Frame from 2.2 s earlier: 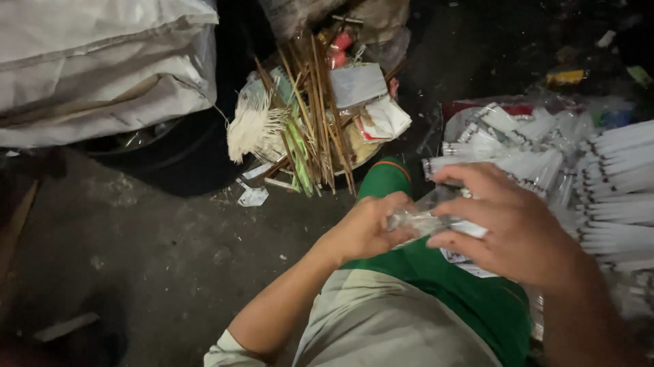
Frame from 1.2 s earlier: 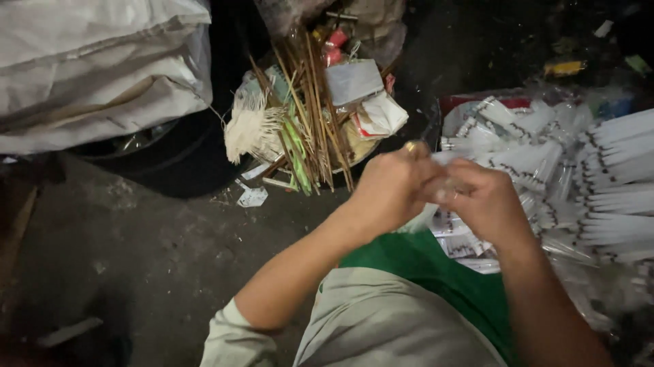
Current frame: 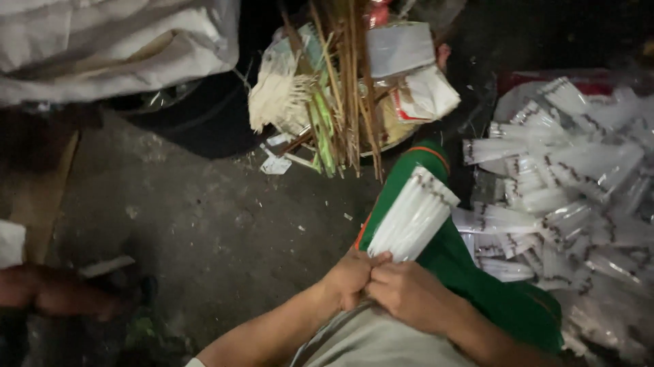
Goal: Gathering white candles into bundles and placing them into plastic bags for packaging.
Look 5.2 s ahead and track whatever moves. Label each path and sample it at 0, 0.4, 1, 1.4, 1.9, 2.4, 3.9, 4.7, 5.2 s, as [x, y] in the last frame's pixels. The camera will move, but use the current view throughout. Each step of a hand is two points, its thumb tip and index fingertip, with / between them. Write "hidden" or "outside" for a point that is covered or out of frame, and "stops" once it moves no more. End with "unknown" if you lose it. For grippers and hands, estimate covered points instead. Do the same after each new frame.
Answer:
bundle of white candles in a clear plastic bag: [411, 219] [410, 249] [401, 240] [405, 249] [411, 235] [418, 243] [421, 239] [434, 262] [435, 242]
short piece of white string: hidden hidden hidden [347, 119] [383, 105] [400, 104] [410, 268] [378, 237] [401, 287]
left hand: [390, 252]/[375, 267] [383, 265]/[355, 273] [373, 275]/[353, 278] [376, 273]/[359, 280] [377, 266]/[365, 277] [380, 271]/[366, 283] [387, 240]/[387, 245] [382, 265]/[388, 260] [399, 253]/[398, 262]
right hand: [366, 292]/[371, 297] [374, 172]/[370, 166] [369, 120]/[365, 124] [347, 121]/[353, 123] [406, 122]/[404, 118] [403, 110]/[405, 104] [435, 293]/[441, 305] [383, 242]/[382, 241] [400, 277]/[395, 278]

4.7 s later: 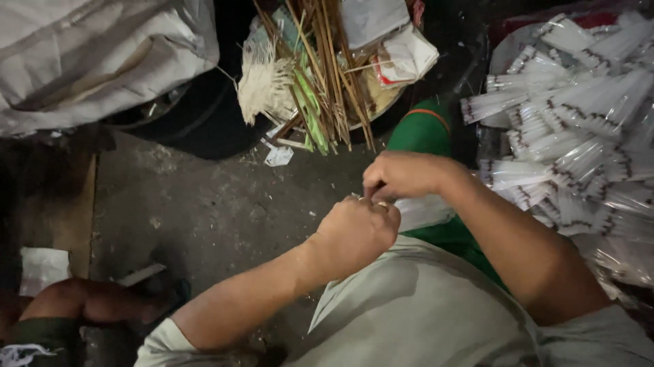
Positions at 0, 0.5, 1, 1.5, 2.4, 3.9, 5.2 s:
bundle of white candles in a clear plastic bag: [421, 211] [424, 194] [418, 210] [419, 196] [400, 200] [416, 210] [419, 200]
short piece of white string: [365, 197] [389, 238] [361, 189] [417, 210] [403, 225] [417, 185] [418, 212]
left hand: [372, 221]/[377, 216] [387, 209]/[387, 217] [380, 221]/[375, 227] [391, 212]/[392, 215] [388, 220]/[396, 228] [423, 212]/[420, 208] [415, 209]/[408, 225]
right hand: [371, 201]/[371, 200] [383, 226]/[379, 227] [366, 192]/[363, 197] [396, 202]/[389, 208] [409, 220]/[408, 218] [436, 198]/[428, 195] [431, 208]/[423, 213]

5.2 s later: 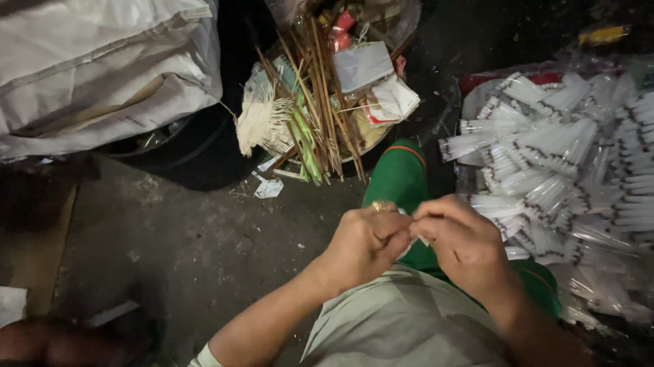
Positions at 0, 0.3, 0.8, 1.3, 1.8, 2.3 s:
bundle of white candles in a clear plastic bag: [409, 226] [398, 221] [402, 222] [390, 204] [430, 214] [586, 190]
left hand: [410, 226]/[404, 241] [420, 231]/[416, 230] [417, 228]/[419, 230] [412, 229]/[403, 192] [448, 231]/[448, 226] [409, 220]/[408, 210]
right hand: [424, 225]/[417, 230] [428, 223]/[424, 222] [426, 219]/[419, 233] [400, 220]/[422, 191] [450, 224]/[449, 210] [550, 218]/[566, 212]

